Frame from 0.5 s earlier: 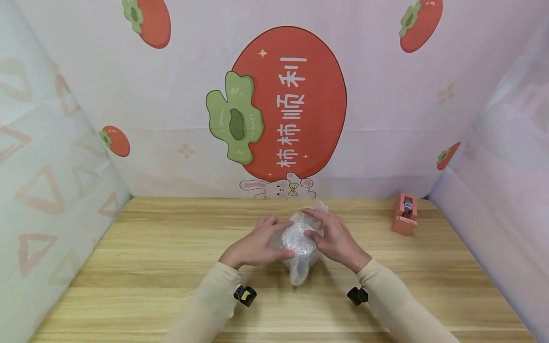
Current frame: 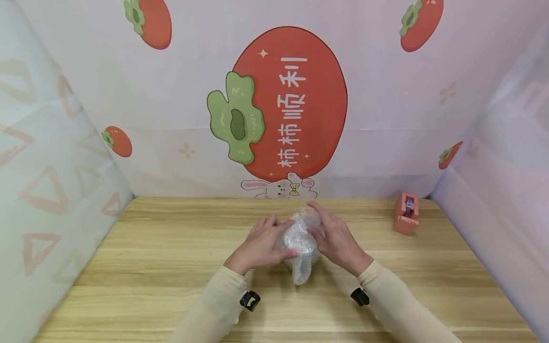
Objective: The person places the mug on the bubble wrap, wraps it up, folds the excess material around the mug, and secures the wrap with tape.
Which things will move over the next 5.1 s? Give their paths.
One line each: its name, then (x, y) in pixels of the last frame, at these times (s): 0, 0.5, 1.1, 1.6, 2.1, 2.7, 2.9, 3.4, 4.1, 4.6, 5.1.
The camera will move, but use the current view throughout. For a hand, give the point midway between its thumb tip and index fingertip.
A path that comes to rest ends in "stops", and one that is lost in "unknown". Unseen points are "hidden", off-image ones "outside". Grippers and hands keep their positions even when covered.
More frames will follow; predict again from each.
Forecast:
left hand: (293, 239) (293, 239) (293, 239) (292, 237) (291, 237) (287, 231) (287, 231) (281, 234) (292, 225) (294, 222) (298, 221)
right hand: (303, 219) (303, 232) (305, 239) (307, 241) (305, 238) (303, 245) (302, 247) stops

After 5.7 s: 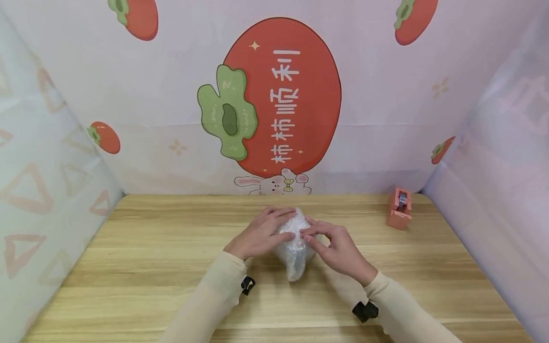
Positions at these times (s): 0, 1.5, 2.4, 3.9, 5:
right hand: (298, 240) (306, 233) (305, 229) (387, 215) (403, 216)

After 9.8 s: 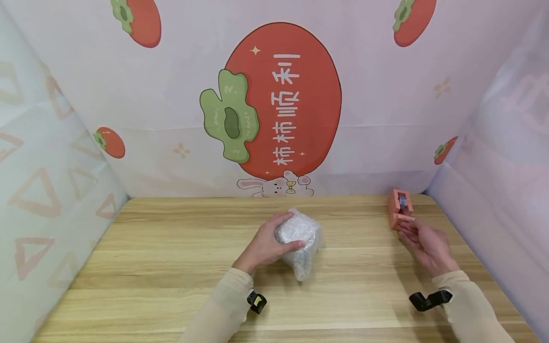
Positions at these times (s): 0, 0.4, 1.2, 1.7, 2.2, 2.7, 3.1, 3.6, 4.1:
strip of clear tape: hidden hidden hidden hidden hidden hidden hidden (404, 219) (376, 223)
right hand: (405, 220) (404, 221) (400, 228) (398, 231) (401, 223) (404, 225) (403, 225) (399, 227) (371, 231)

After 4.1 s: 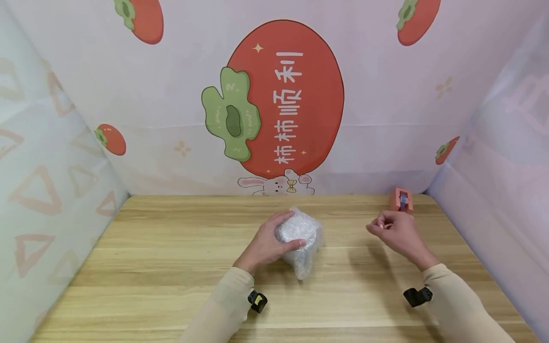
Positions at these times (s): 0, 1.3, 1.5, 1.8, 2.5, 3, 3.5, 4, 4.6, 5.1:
strip of clear tape: (377, 223) (346, 229) (346, 228) (344, 226) (305, 226) (294, 227) (291, 231) (292, 230) (297, 229) (298, 229)
right hand: (372, 230) (340, 240) (338, 238) (338, 232) (304, 232) (293, 232) (291, 233) (293, 234) (301, 231) (301, 233)

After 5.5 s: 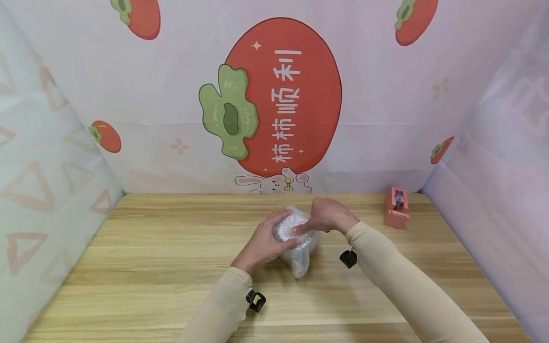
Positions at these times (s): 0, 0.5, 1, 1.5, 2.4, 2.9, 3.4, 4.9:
right hand: (300, 232) (304, 233) (301, 228) (305, 230) (319, 234) (328, 239) (320, 227) (313, 237)

